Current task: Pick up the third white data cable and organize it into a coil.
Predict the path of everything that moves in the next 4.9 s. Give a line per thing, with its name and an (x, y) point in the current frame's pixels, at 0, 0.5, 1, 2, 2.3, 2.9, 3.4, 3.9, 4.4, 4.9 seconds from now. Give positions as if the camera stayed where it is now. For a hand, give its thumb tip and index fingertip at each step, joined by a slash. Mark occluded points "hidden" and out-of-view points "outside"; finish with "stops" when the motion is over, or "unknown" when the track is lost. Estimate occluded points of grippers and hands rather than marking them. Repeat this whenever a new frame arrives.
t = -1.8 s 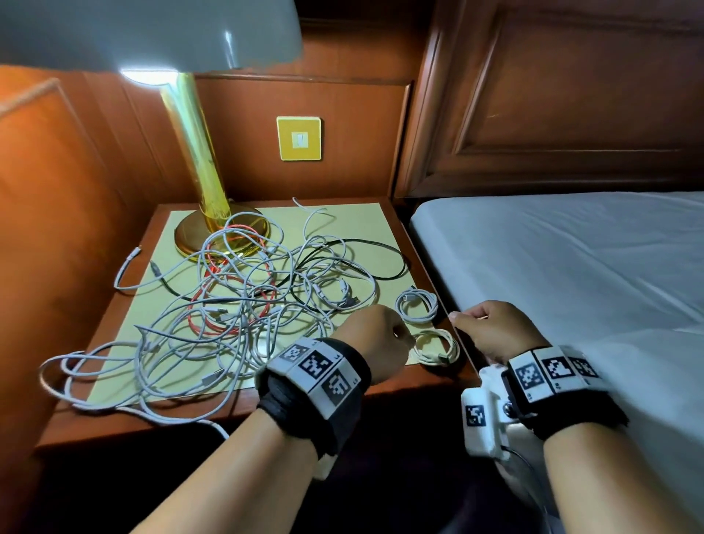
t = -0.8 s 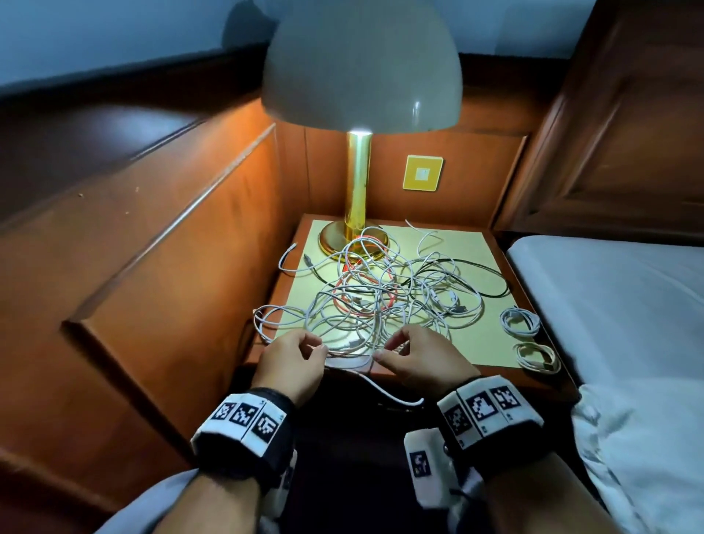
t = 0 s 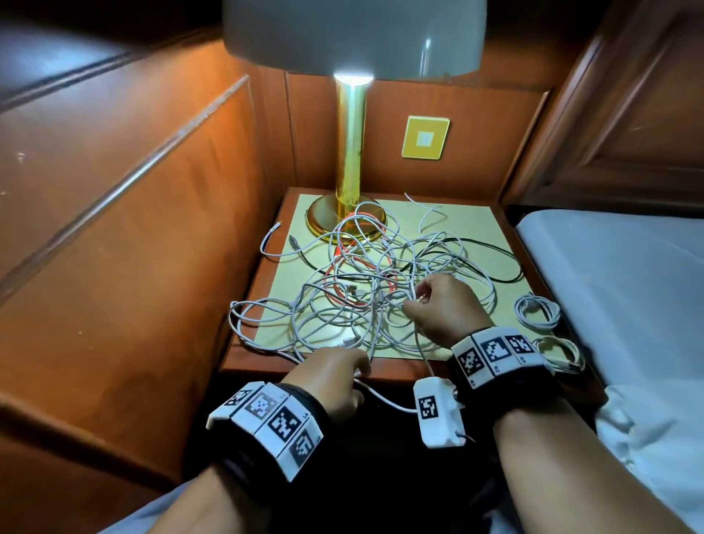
white data cable: (401, 319) (391, 301) (373, 307) (350, 279) (351, 298) (332, 238) (374, 256) (456, 418) outside outside
left hand: (360, 390)/(370, 369) (355, 317)/(356, 321) (335, 313)/(346, 312) (316, 288)/(301, 269) (305, 280)/(291, 264) (273, 210)/(273, 210) (313, 254)/(315, 248) (430, 382)/(420, 365) outside (395, 484)/(369, 509)
right hand: (408, 303)/(416, 305) (410, 270)/(415, 262) (400, 314)/(396, 297) (380, 260)/(358, 269) (376, 269)/(354, 267) (379, 273)/(358, 245) (424, 251)/(404, 208) (512, 422)/(458, 347) (548, 533)/(479, 512) outside

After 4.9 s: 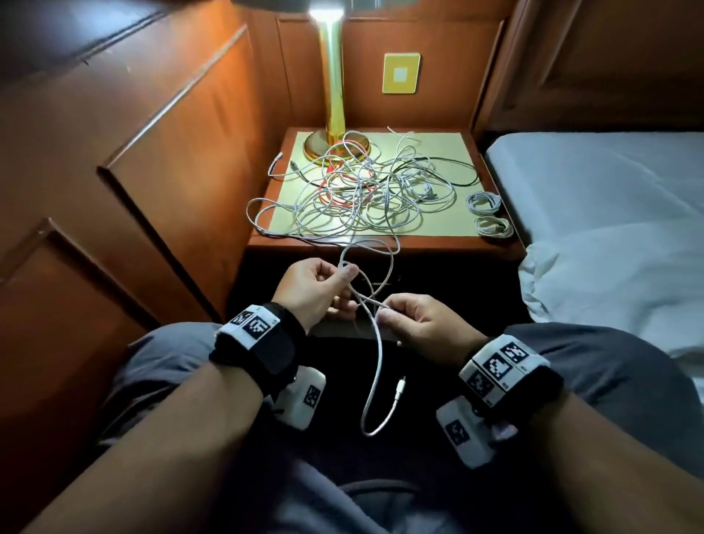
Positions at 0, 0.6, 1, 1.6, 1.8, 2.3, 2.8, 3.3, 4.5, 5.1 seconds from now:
white data cable: (368, 308) (369, 306) (401, 251) (409, 307) (415, 311) (398, 299) (398, 303) (400, 301) (408, 317) (407, 304)
left hand: (355, 264)/(340, 280) (370, 271)/(364, 279) (374, 287)/(378, 284) (399, 306)/(410, 280) (399, 308)/(406, 309) (383, 279)/(380, 291) (385, 286)/(398, 285) (385, 279)/(391, 284) (403, 289)/(405, 304) (397, 279)/(405, 289)
right hand: (379, 313)/(380, 327) (485, 256)/(463, 249) (453, 265)/(440, 248) (419, 309)/(426, 335) (429, 310)/(433, 331) (421, 292)/(407, 287) (415, 298)/(406, 284) (421, 289)/(406, 279) (404, 305)/(422, 306) (409, 304)/(418, 305)

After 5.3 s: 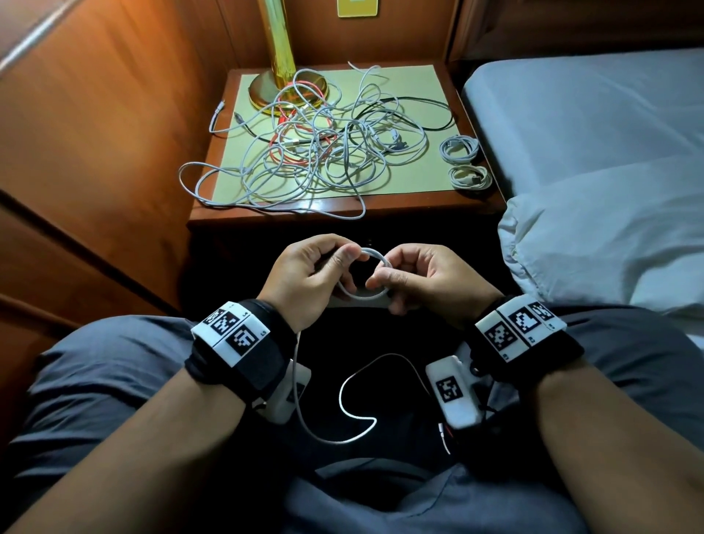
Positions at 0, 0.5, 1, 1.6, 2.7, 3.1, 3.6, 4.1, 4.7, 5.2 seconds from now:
white data cable: (365, 275) (355, 262) (351, 265) (363, 286) (373, 258) (362, 262) (388, 271) (403, 247) (373, 270) (364, 275)
left hand: (352, 244)/(360, 257) (334, 230)/(346, 248) (341, 236)/(348, 248) (364, 257)/(362, 256) (366, 268)/(365, 263) (367, 258)/(343, 263) (286, 205)/(284, 209) (330, 256)/(334, 250) (368, 265)/(366, 248) (357, 256)/(354, 254)
right hand: (377, 276)/(378, 279) (389, 259)/(393, 265) (390, 263)/(393, 266) (378, 265)/(365, 283) (381, 269)/(379, 278) (383, 259)/(373, 272) (402, 252)/(405, 274) (432, 224)/(422, 243) (388, 243)/(383, 264) (384, 268)/(369, 277)

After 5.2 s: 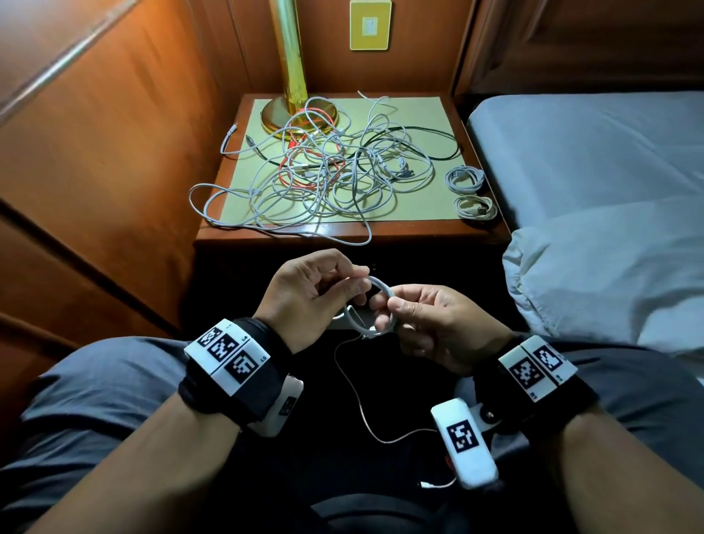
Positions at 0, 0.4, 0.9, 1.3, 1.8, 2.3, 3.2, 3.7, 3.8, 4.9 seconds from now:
white data cable: (371, 305) (407, 267) (413, 259) (382, 301) (385, 313) (378, 312) (405, 263) (323, 186) (305, 189) (291, 184)
left hand: (365, 286)/(362, 284) (337, 259)/(349, 251) (365, 331)/(372, 331) (351, 280)/(352, 286) (377, 326)/(371, 275) (369, 294)/(362, 304) (360, 227)/(362, 176) (307, 168)/(303, 159) (299, 169)/(284, 167) (289, 179)/(289, 172)
right hand: (392, 299)/(376, 307) (440, 253)/(430, 265) (428, 260)/(422, 270) (392, 292)/(392, 309) (393, 298)/(394, 321) (391, 280)/(390, 305) (432, 184)/(443, 251) (335, 127)/(330, 173) (312, 136)/(316, 181) (312, 146)/(313, 178)

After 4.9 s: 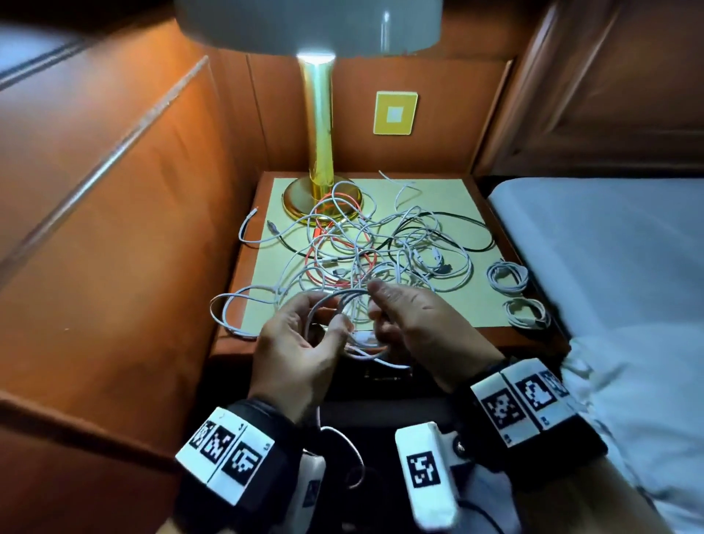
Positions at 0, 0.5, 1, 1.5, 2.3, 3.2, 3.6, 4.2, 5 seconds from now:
white data cable: (347, 322) (324, 313) (351, 275) (315, 325) (310, 345) (326, 280) (323, 317) (316, 335) (309, 322)
left hand: (344, 316)/(342, 304) (265, 307)/(277, 286) (315, 359)/(342, 340) (316, 316)/(294, 312) (301, 309)/(302, 315) (307, 337)/(309, 344) (307, 327)/(317, 324) (312, 319)/(309, 302) (295, 308)/(304, 317)
right hand: (373, 278)/(374, 315) (350, 265)/(350, 327) (361, 256)/(358, 291) (320, 293)/(334, 334) (313, 297)/(323, 334) (340, 280)/(340, 298) (321, 304)/(328, 330) (320, 305)/(340, 332) (321, 296)/(316, 322)

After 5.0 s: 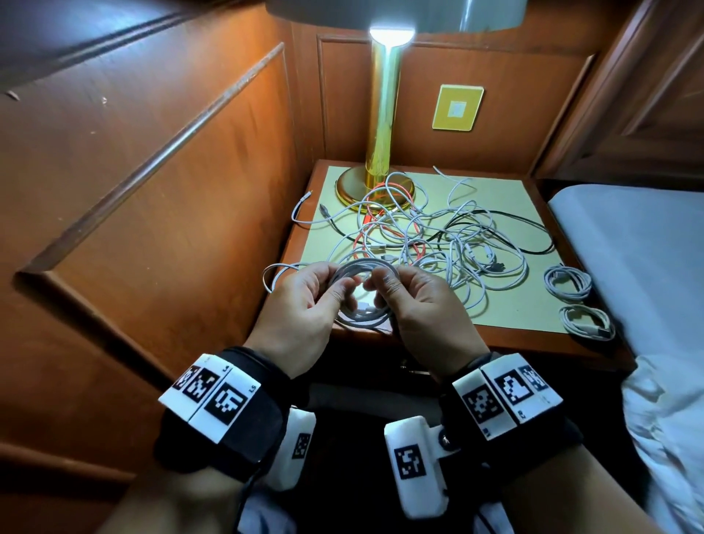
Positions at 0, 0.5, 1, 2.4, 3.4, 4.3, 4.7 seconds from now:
white data cable: (362, 293) (362, 291) (334, 243) (366, 288) (366, 294) (358, 288) (354, 294)
left hand: (350, 277)/(358, 288) (342, 270)/(356, 279) (315, 243)/(325, 241) (346, 271)/(355, 295) (350, 279)/(364, 287) (347, 279)/(360, 273) (346, 273)/(358, 269)
right hand: (377, 269)/(369, 294) (370, 270)/(371, 290) (331, 361)/(324, 350) (372, 317)/(388, 311) (376, 297)/(393, 271) (379, 287)/(383, 270) (375, 293)/(375, 299)

